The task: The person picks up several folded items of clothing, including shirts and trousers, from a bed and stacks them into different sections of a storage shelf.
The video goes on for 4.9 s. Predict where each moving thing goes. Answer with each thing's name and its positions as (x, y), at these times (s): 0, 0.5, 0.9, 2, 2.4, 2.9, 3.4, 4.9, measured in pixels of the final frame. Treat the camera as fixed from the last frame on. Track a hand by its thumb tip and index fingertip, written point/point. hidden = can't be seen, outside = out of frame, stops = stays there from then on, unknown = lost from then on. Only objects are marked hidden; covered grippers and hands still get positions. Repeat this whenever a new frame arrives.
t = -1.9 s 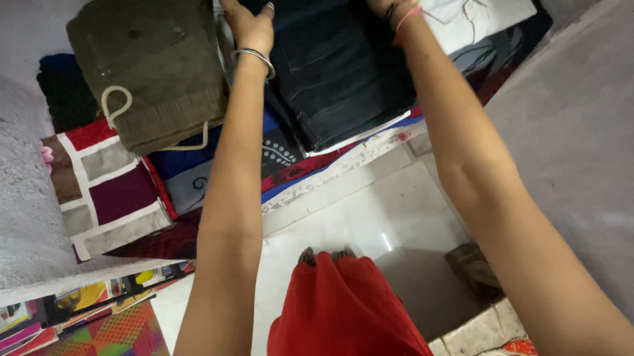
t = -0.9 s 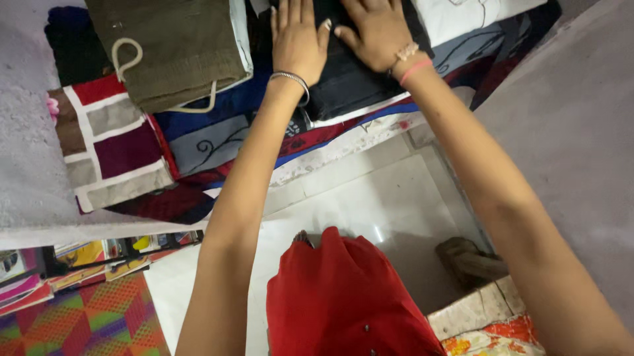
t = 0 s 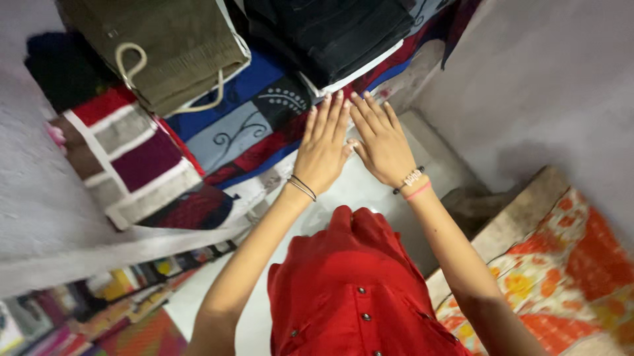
left hand: (356, 143)/(346, 99) (318, 298)/(328, 261) outside/(299, 345) outside outside outside outside outside
right hand: (351, 143)/(352, 102) (318, 296)/(334, 267) outside/(304, 354) outside outside outside outside outside

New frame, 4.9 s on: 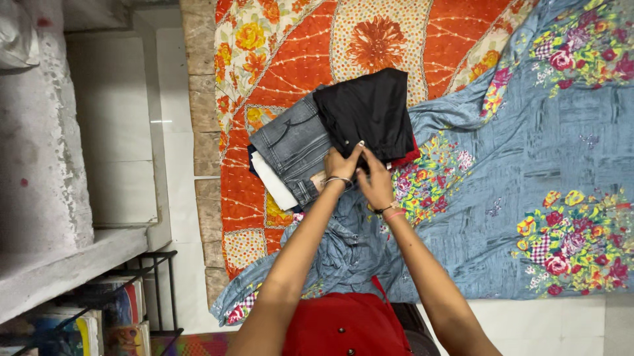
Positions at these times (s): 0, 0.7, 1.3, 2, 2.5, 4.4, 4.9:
black folded shorts: (367, 114) (361, 110) (335, 207) (235, 311) (125, 343) outside outside
left hand: (362, 146)/(336, 151) (350, 134)/(347, 136) (308, 221)/(302, 196) (219, 339)/(209, 313) outside/(104, 344) outside outside
right hand: (360, 169)/(365, 148) (404, 132)/(387, 132) (368, 219)/(365, 200) (282, 302)/(271, 278) (180, 329)/(170, 304) outside outside

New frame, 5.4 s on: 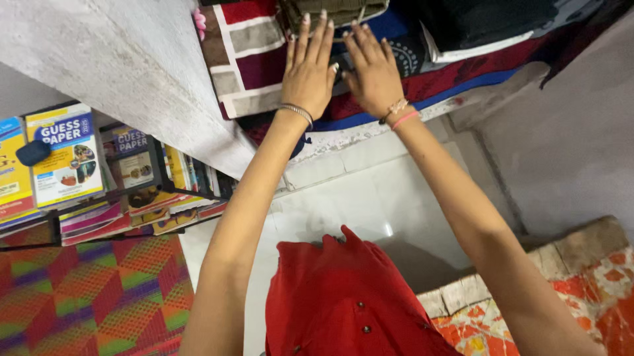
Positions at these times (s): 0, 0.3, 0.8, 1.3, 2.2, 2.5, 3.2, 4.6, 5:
left hand: (335, 68)/(328, 21) (355, 132)/(363, 90) (352, 223)/(369, 192) (292, 305)/(319, 286) outside outside outside outside outside
right hand: (347, 76)/(348, 33) (353, 133)/(365, 96) (354, 225)/(375, 194) (294, 304)/(325, 287) outside outside outside outside outside

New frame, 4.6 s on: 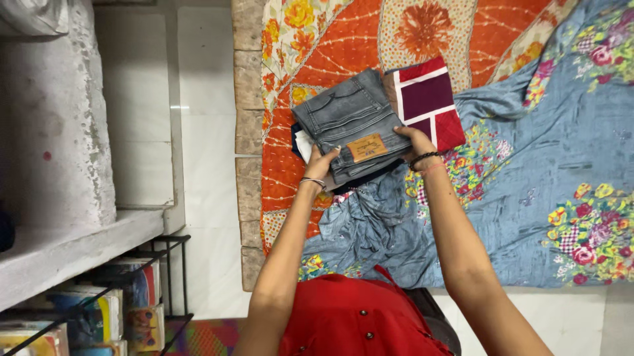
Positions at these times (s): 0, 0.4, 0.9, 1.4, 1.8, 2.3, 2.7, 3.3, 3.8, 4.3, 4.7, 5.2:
grey folded jeans with tan patch: (352, 127) (342, 167) (343, 241) (318, 262) (263, 258) (185, 235) (162, 181) (40, 107) outside outside outside outside
left hand: (339, 149)/(331, 139) (317, 201)/(308, 174) (316, 295)/(306, 260) (299, 337)/(286, 307) (229, 341)/(215, 312) (130, 330)/(115, 300) (96, 283)/(73, 255) outside outside outside outside outside
right hand: (396, 127)/(391, 130) (394, 198)/(385, 179) (394, 279)/(381, 254) (368, 302)/(356, 274) (301, 303)/(291, 273) (202, 287)/(195, 257) (172, 222)/(158, 196) outside outside outside outside outside

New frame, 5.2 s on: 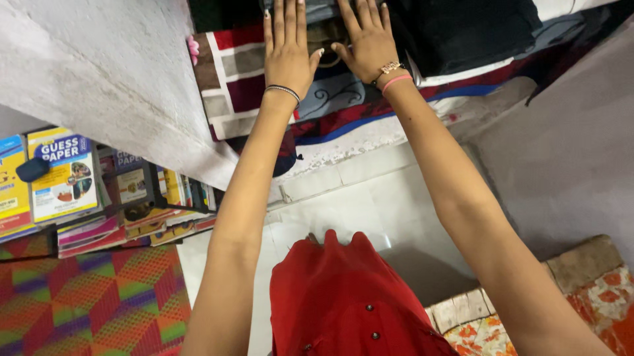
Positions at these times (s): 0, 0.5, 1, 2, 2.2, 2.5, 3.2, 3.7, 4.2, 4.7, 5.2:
left hand: (323, 50)/outside (335, 109)/(316, 69) (356, 162)/(349, 121) outside/(336, 333) outside outside outside outside outside outside outside
right hand: (333, 46)/outside (338, 108)/(347, 67) (356, 163)/(368, 125) outside outside outside outside outside outside outside outside

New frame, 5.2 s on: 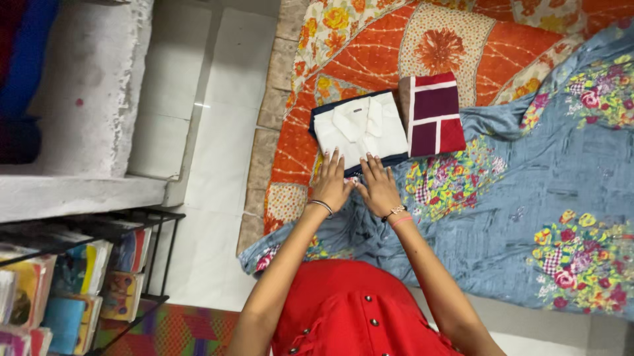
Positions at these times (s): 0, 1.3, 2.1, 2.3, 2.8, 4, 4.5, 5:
white folded collared shirt: (360, 129) (360, 128) (358, 137) (357, 158) (348, 235) (186, 230) (160, 191) (172, 95)
left hand: (352, 182)/(340, 156) (342, 160)/(333, 164) (339, 154)/(337, 150) (329, 171)/(328, 159) (320, 245)/(313, 225) (169, 254)/(162, 232) (147, 215)/(143, 194) (157, 127)/(158, 111)
right hand: (357, 185)/(364, 159) (388, 136)/(393, 127) (390, 139)/(390, 124) (395, 164)/(397, 147) (387, 231)/(385, 213) (247, 216)/(246, 199) (223, 185)/(222, 166) (231, 98)/(230, 80)

